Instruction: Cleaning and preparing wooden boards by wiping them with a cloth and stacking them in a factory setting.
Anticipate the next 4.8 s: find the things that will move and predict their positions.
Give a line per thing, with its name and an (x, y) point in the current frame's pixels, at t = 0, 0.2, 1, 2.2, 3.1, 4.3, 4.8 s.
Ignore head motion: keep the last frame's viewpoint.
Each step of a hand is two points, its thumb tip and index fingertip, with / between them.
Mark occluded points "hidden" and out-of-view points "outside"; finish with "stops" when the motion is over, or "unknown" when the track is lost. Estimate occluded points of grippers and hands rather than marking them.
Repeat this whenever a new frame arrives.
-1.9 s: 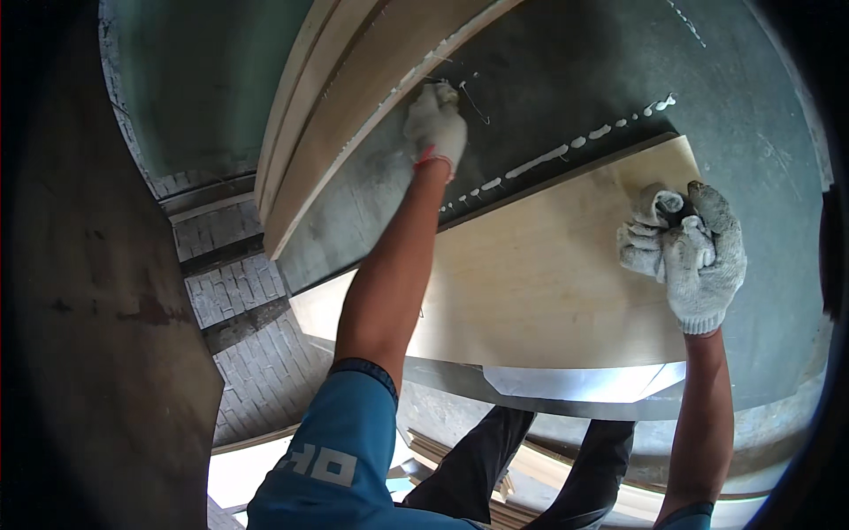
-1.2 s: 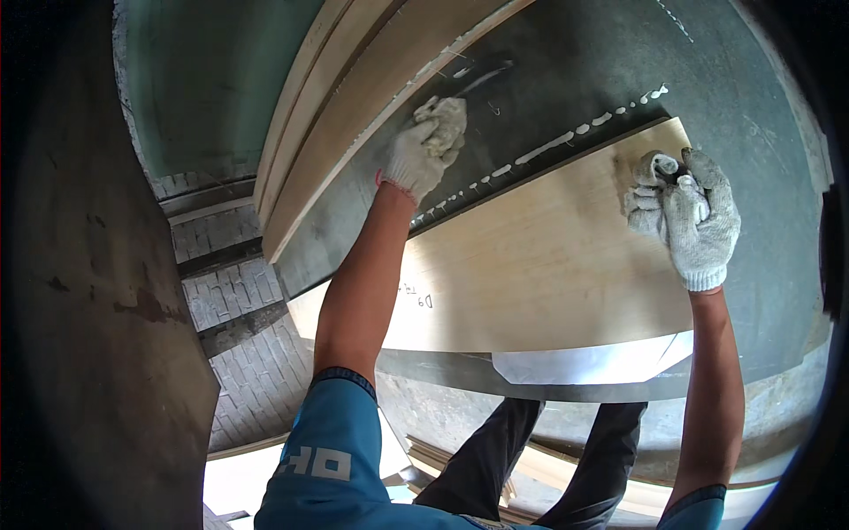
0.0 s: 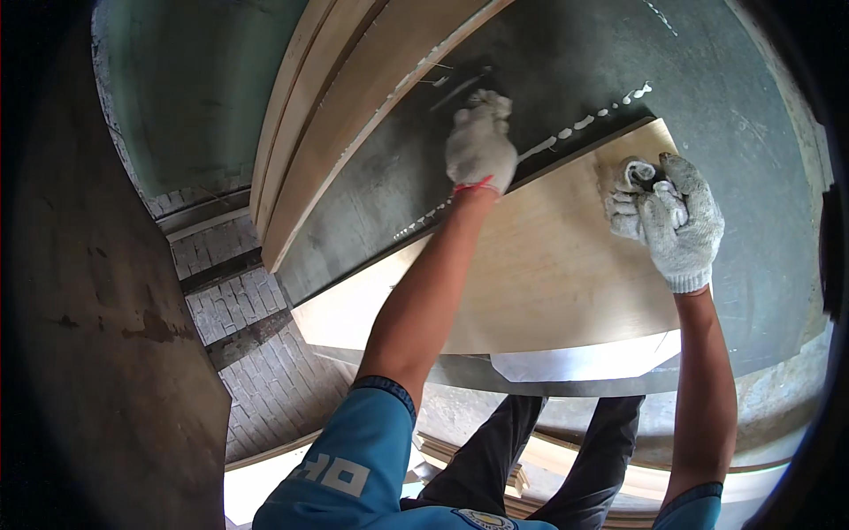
dirty crumpled beige rag: (490, 105) (549, 94) (418, 92) (399, 93) (439, 52) (470, 151) (348, 226)
grey-white cloth rag: (634, 197) (644, 198) (638, 196) (634, 196) (635, 195) (655, 186) (610, 181)
left hand: (504, 121)/(503, 106) (532, 105)/(524, 96) (428, 91)/(421, 90) (408, 87)/(407, 79) (462, 47)/(452, 39) (475, 156)/(479, 129) (347, 226)/(339, 212)
right hand: (656, 201)/(668, 161) (667, 197)/(676, 160) (664, 191)/(673, 158) (651, 201)/(667, 160) (641, 205)/(659, 167) (683, 189)/(700, 163) (594, 135)/(613, 92)

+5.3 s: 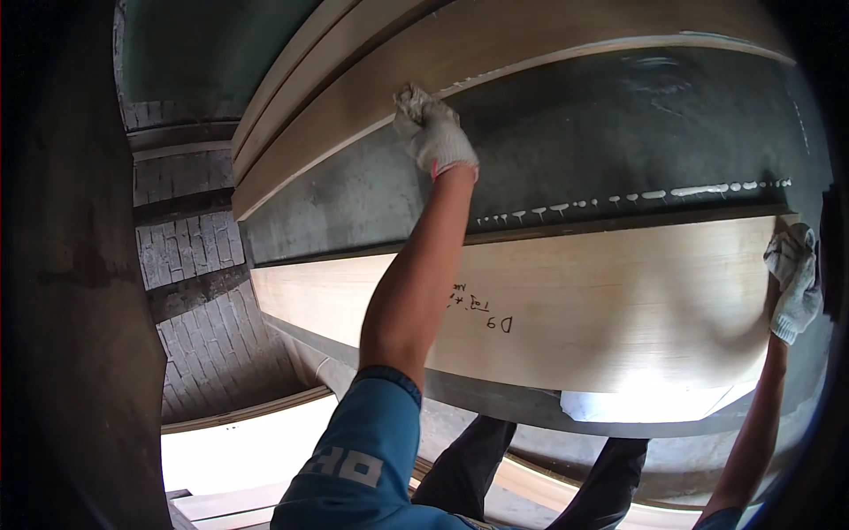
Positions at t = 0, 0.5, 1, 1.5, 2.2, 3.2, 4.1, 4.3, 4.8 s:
dirty crumpled beige rag: (413, 105) (654, 117) (411, 33) (379, 20) outside hidden (781, 135) hidden hidden
grey-white cloth rag: (788, 252) (791, 249) (779, 235) (779, 247) (778, 246) (772, 248) (780, 243) (780, 240) (752, 304)
left hand: (430, 106)/(424, 94) (650, 107)/(660, 97) (405, 29)/(412, 13) (379, 13)/(380, 9) outside unknown
right hand: (808, 258)/(811, 237) (810, 259)/(813, 240) (804, 241)/(812, 230) (805, 252)/(812, 245) (805, 255)/(812, 248) (789, 258)/(795, 248) (794, 249)/(803, 240) (792, 249)/(801, 237) (765, 306)/(760, 290)

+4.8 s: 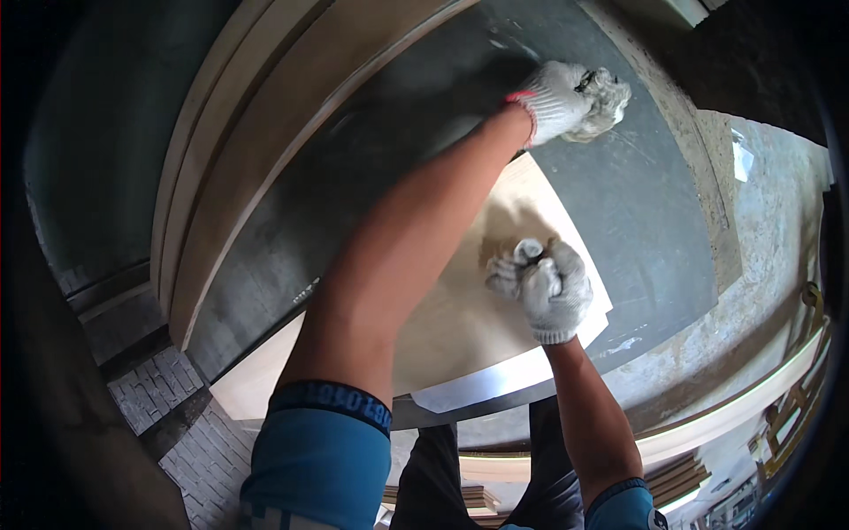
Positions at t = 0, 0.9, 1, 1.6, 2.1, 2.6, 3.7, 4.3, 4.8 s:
dirty crumpled beige rag: (601, 102) (538, 114) (537, 121) (378, 172) (484, 139) (393, 214) (336, 264) (233, 301) (249, 314)
grey-white cloth rag: (513, 266) (496, 258) (493, 258) (495, 256) (503, 252) (506, 251) (545, 233) (557, 222) (566, 215)
left hand: (595, 94)/(587, 93) (536, 117)/(545, 104) (533, 120)/(542, 112) (376, 190)/(373, 197) (483, 143)/(472, 135) (377, 223)/(380, 212) (328, 269)/(327, 261) (224, 306)/(229, 296) (244, 318)/(243, 296)
right hand: (529, 261)/(526, 246) (504, 264)/(519, 239) (504, 263)/(519, 240) (509, 256)/(528, 229) (517, 251)/(535, 224) (521, 246)/(541, 220) (558, 216)/(586, 189) unknown

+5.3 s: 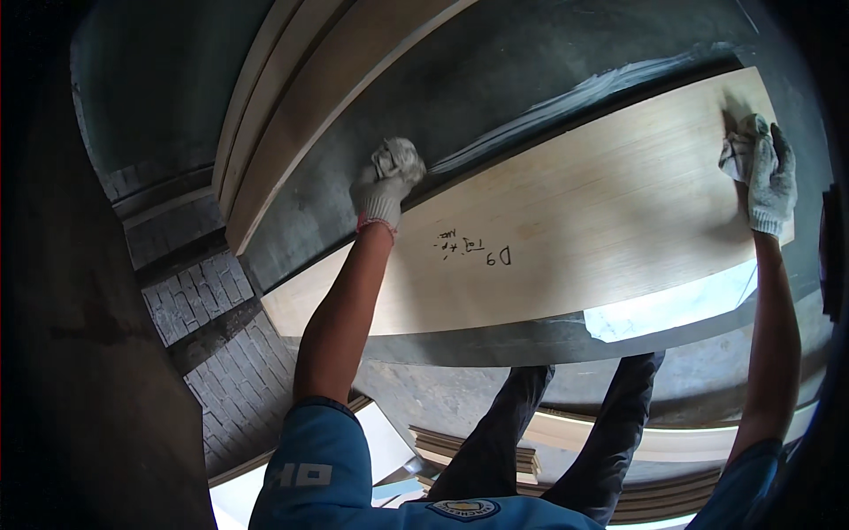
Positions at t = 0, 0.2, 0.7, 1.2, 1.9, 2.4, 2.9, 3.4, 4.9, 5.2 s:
dirty crumpled beige rag: (399, 160) (437, 159) (534, 104) (617, 47) (472, 81) (595, 59) (774, 89) hidden (757, 327) (748, 323)
grey-white cloth rag: (739, 150) (751, 159) (741, 155) (749, 159) (743, 154) (745, 160) (715, 244) hidden (767, 401) (756, 397)
left hand: (405, 159)/(404, 148) (417, 156)/(418, 148) (547, 115)/(544, 98) (670, 58)/(662, 37) (522, 87)/(526, 55) (644, 71)/(634, 48) unknown
right hand: (771, 143)/(781, 128) (773, 146)/(783, 134) (764, 144)/(777, 130) (760, 158)/(770, 141) (758, 147)/(766, 131) (759, 158)/(766, 142) (709, 266)/(710, 260) (715, 378)/(705, 368) (773, 398)/(780, 395) (772, 396)/(768, 393)

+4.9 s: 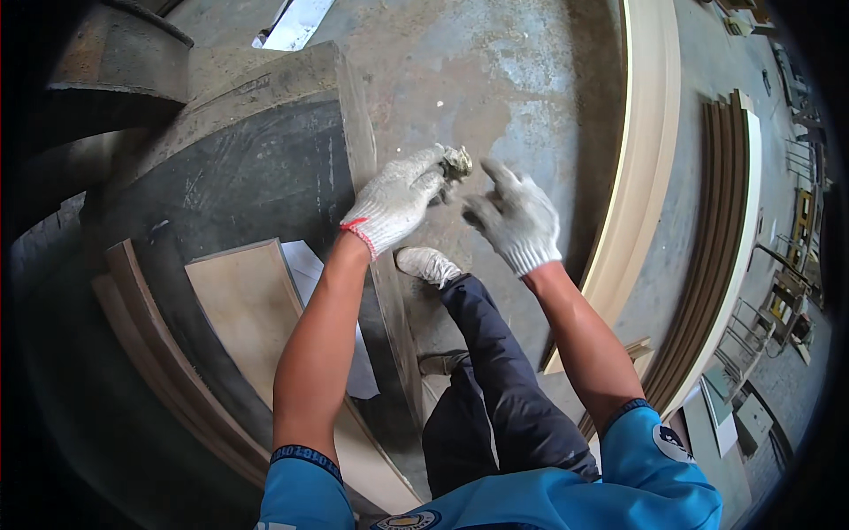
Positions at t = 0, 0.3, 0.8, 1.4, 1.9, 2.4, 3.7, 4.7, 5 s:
dirty crumpled beige rag: (454, 164) (457, 169) (510, 174) (451, 176) stops
grey-white cloth rag: (478, 212) (496, 204) (495, 217) (449, 267) (301, 376) (266, 398) (190, 336) (123, 215) (179, 286)
left hand: (437, 177)/(439, 158) (423, 239)/(434, 201) (445, 263)/(436, 234) (416, 270)/(428, 262) (278, 382)/(278, 370) (279, 405)/(264, 389) (199, 329)/(184, 330) (117, 223)/(118, 218) (167, 296)/(166, 290)
right hand: (477, 199)/(487, 169) (502, 170)/(506, 169) (518, 208)/(505, 175) (494, 268)/(481, 232) (299, 361)/(300, 339) (260, 408)/(254, 381) (230, 308)/(212, 296) stops

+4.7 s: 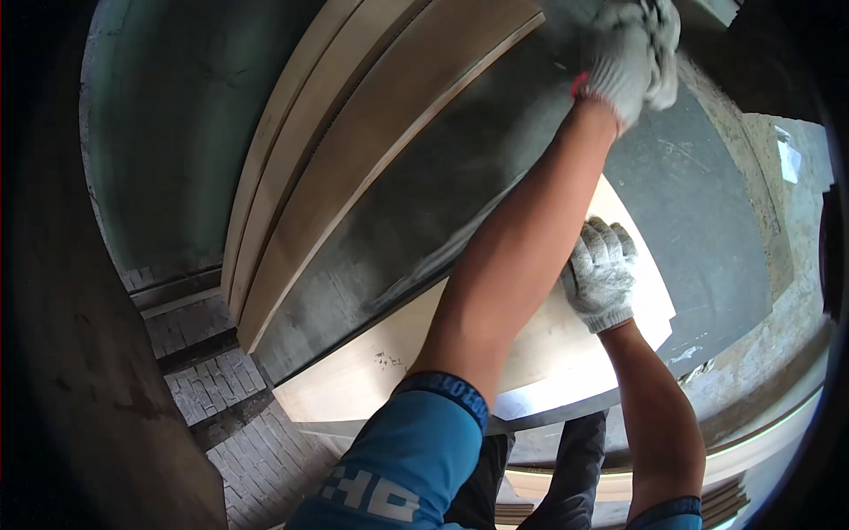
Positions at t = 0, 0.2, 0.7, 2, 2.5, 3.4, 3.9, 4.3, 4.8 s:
grey-white cloth rag: (659, 50) (549, 146) (461, 161) (640, 101) (597, 148) (497, 178) (520, 168) (571, 163) (496, 223)
left hand: (639, 32)/(643, 32) (526, 126)/(520, 114) (464, 178)/(437, 156) (623, 84)/(620, 80) (573, 155)/(598, 155) (482, 187)/(472, 145) (513, 174)/(523, 151) (546, 172)/(566, 158) (479, 236)/(490, 226)
right hand: (570, 256)/(578, 226) (573, 257)/(582, 228) (569, 253)/(578, 227) (573, 266)/(580, 236) (578, 253)/(586, 229) (581, 247)/(586, 221) (580, 248)/(587, 225) (588, 248)/(594, 223) (588, 249)/(591, 226)

